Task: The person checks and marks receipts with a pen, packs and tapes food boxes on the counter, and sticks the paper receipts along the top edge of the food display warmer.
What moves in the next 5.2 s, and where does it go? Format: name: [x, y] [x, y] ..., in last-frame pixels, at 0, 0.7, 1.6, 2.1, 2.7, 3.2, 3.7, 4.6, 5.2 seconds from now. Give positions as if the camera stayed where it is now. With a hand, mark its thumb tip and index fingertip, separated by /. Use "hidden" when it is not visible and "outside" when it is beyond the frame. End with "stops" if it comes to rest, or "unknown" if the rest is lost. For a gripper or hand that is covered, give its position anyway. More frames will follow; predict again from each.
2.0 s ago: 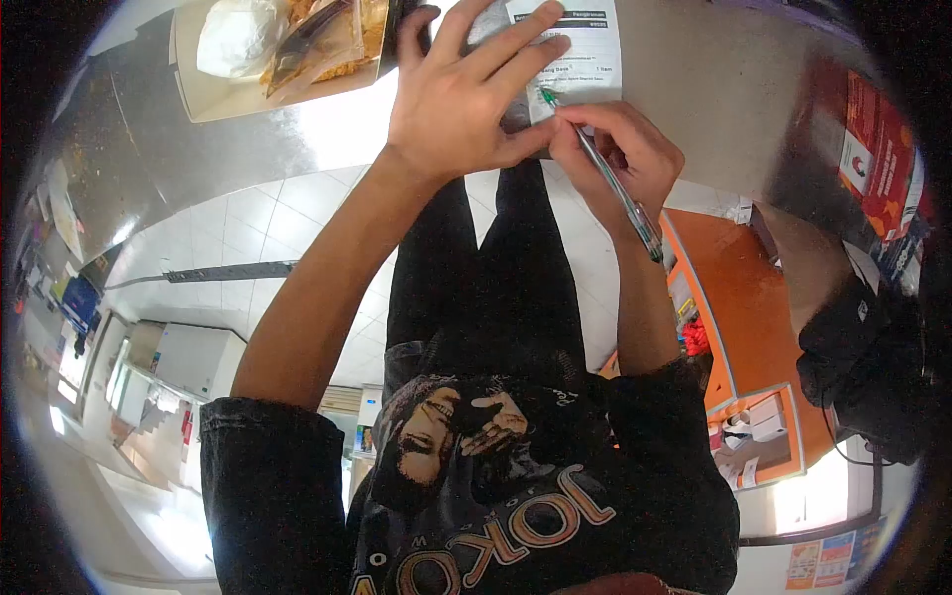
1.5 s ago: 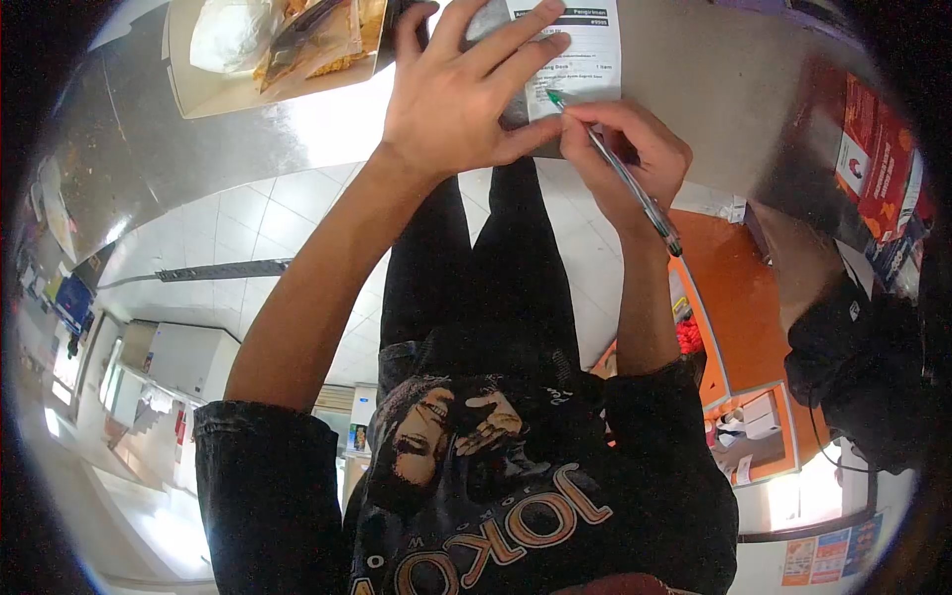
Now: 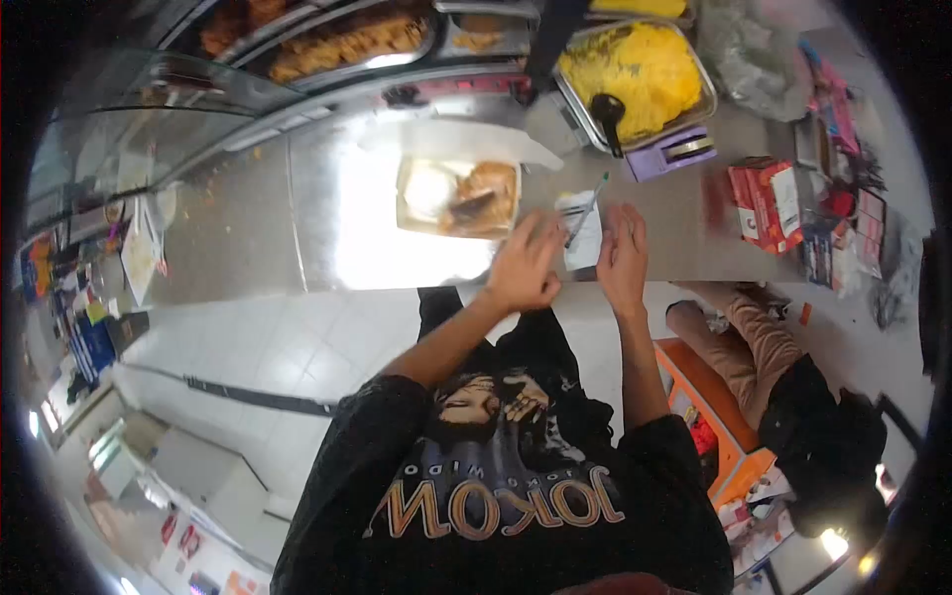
red cardboard food box: [458, 196] [469, 197] [392, 224] [389, 222] [406, 213] [395, 207] [399, 202] [417, 208] [422, 208]
left hand: [555, 273]/[562, 232] [470, 196]/[462, 175] [417, 255]/[385, 202] [404, 240]/[379, 203] [374, 232]/[362, 232] [345, 237]/[336, 218] [355, 212]/[338, 184] [426, 258]/[390, 195] [428, 257]/[398, 205]
right hand: [615, 229]/[615, 202] [551, 205]/[514, 208] [395, 196]/[400, 176] [409, 208]/[425, 201] [441, 221]/[456, 219] [433, 223]/[448, 196] [425, 190]/[433, 165] [415, 180]/[429, 167] [653, 173]/[670, 174]

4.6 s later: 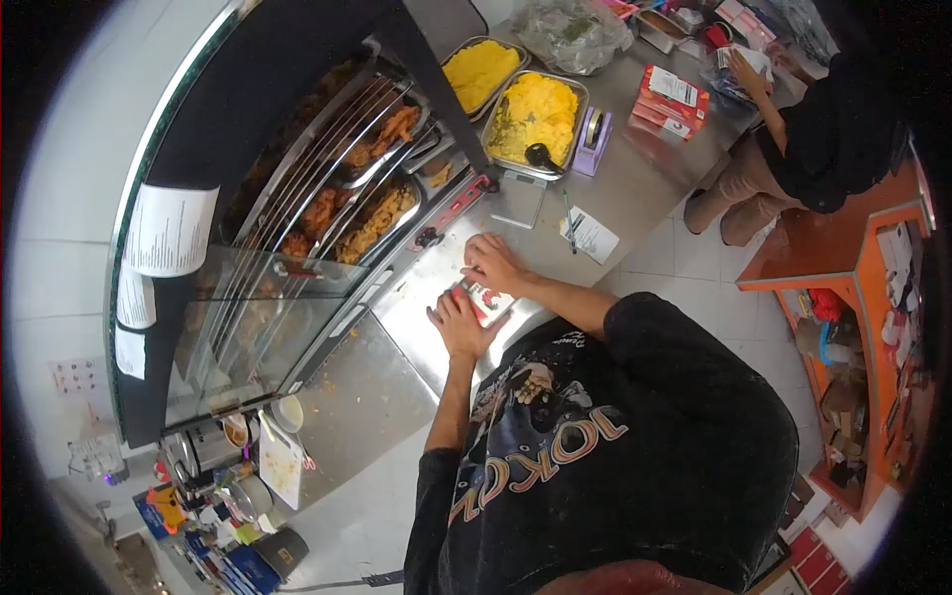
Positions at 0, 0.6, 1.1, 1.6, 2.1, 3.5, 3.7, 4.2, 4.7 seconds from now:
short printed order receipt: [589, 234] [589, 234] [589, 234] [589, 234] [589, 234] [589, 234] [589, 234] [587, 219] [468, 294]
left hand: [506, 315]/[459, 291] [507, 314]/[468, 295] [507, 313]/[469, 296] [505, 314]/[466, 294] [504, 313]/[467, 296] [488, 317]/[457, 295] [491, 315]/[466, 299] [492, 317]/[472, 305] [458, 309]/[436, 297]
right hand: [467, 274]/[470, 261] [590, 163]/[598, 153] [607, 152]/[605, 155] [627, 172]/[620, 167] [636, 178]/[638, 180] [578, 192]/[586, 179] [606, 199]/[618, 189] [589, 228]/[600, 212] [480, 284]/[475, 266]

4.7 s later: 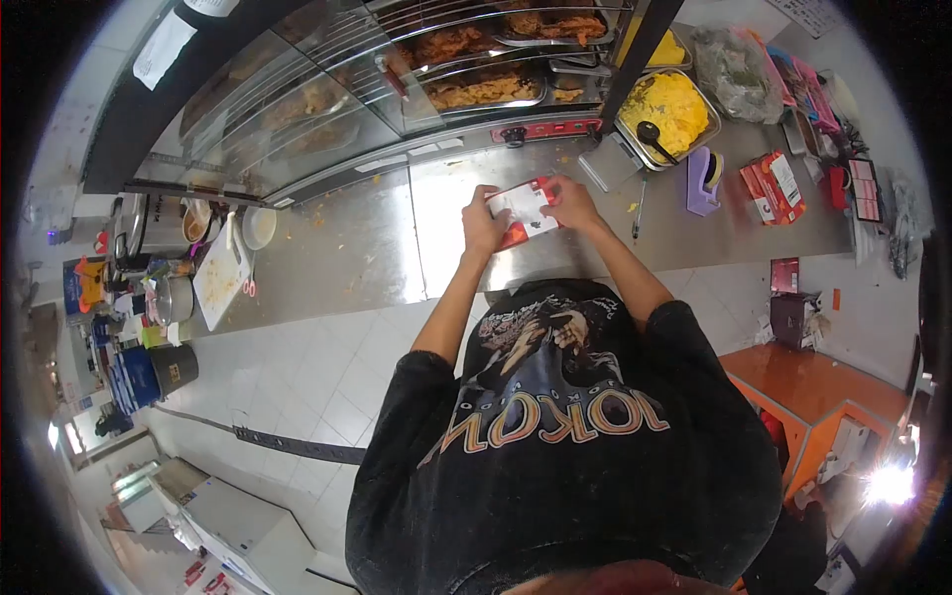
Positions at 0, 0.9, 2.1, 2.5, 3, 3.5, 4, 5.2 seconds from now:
short printed order receipt: [522, 208] [530, 209] [523, 212] [516, 210] [462, 187] [474, 188] [527, 196] [547, 202]
red cardboard food box: [522, 213] [523, 211] [517, 213] [509, 212] [465, 198] [473, 195] [528, 203] [548, 207]
left hand: [506, 215]/[492, 192] [516, 228]/[522, 208] [516, 234]/[524, 211] [515, 240]/[505, 214] [510, 227]/[482, 208] [489, 231]/[473, 206] [542, 234]/[534, 213] [513, 257]/[506, 252]
right hand: [539, 207]/[543, 189] [703, 207]/[696, 203] [534, 203]/[545, 200] [581, 194]/[599, 183] [701, 197]/[705, 206] [705, 217]/[695, 214] [698, 232]/[700, 233] [551, 241]/[561, 187]

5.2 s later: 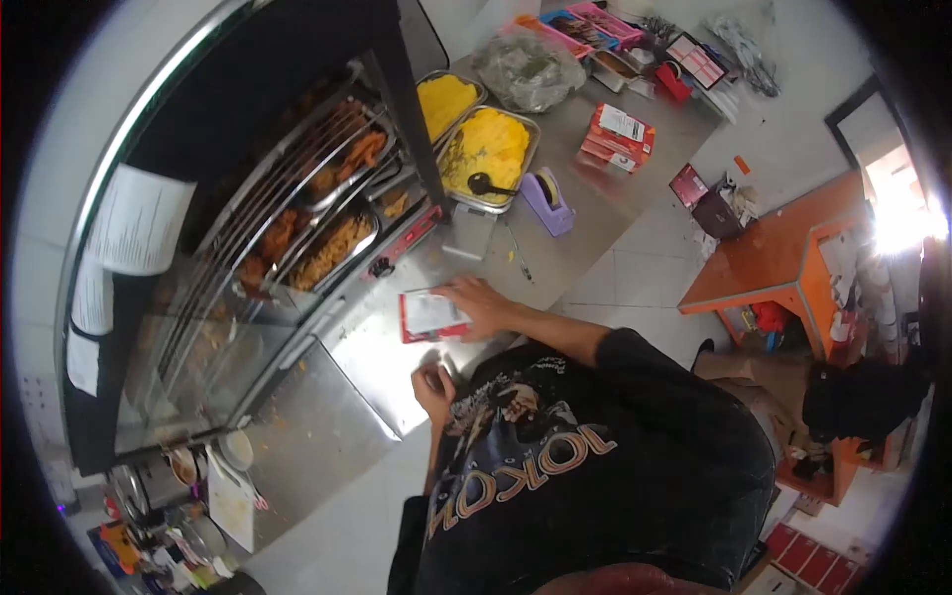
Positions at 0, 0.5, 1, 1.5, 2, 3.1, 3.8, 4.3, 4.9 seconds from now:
short printed order receipt: [431, 311] [645, 223] [565, 182] [555, 187] [555, 187] [555, 187] hidden hidden hidden
red cardboard food box: [436, 314] [639, 230] [562, 188] [551, 192] stops
left hand: [439, 367]/[431, 367] [452, 371]/[444, 372] [456, 384]/[444, 383] [349, 416]/[343, 419] [67, 428]/[57, 426] [84, 384]/[51, 392] [88, 398]/[62, 393] [87, 392]/[66, 386] [85, 392]/[67, 386]
right hand: [457, 337]/[435, 290] [638, 251]/[657, 222] [583, 204]/[597, 180] [561, 323]/[565, 322] [534, 336]/[535, 333] [255, 388]/[243, 376] [74, 342]/[63, 339] [64, 351]/[50, 354] [87, 253]/[77, 250]

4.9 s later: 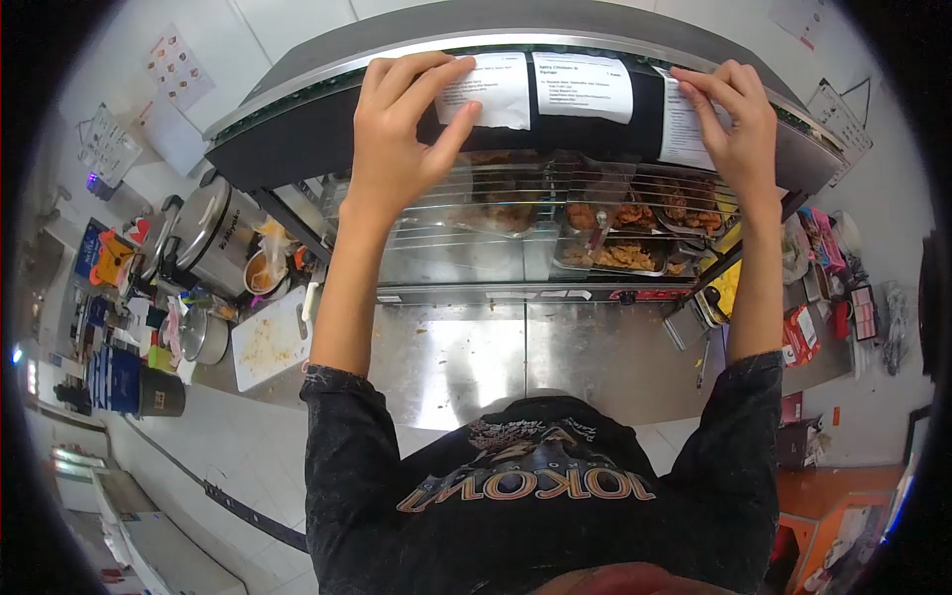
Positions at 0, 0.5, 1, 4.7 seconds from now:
left hand: [470, 103]/[471, 67] [471, 103]/[473, 65] [469, 101]/[475, 67] outside/[169, 589]
right hand: [686, 87]/[680, 71] [674, 85]/[672, 68] [662, 89]/[669, 71] [868, 233]/[869, 215]

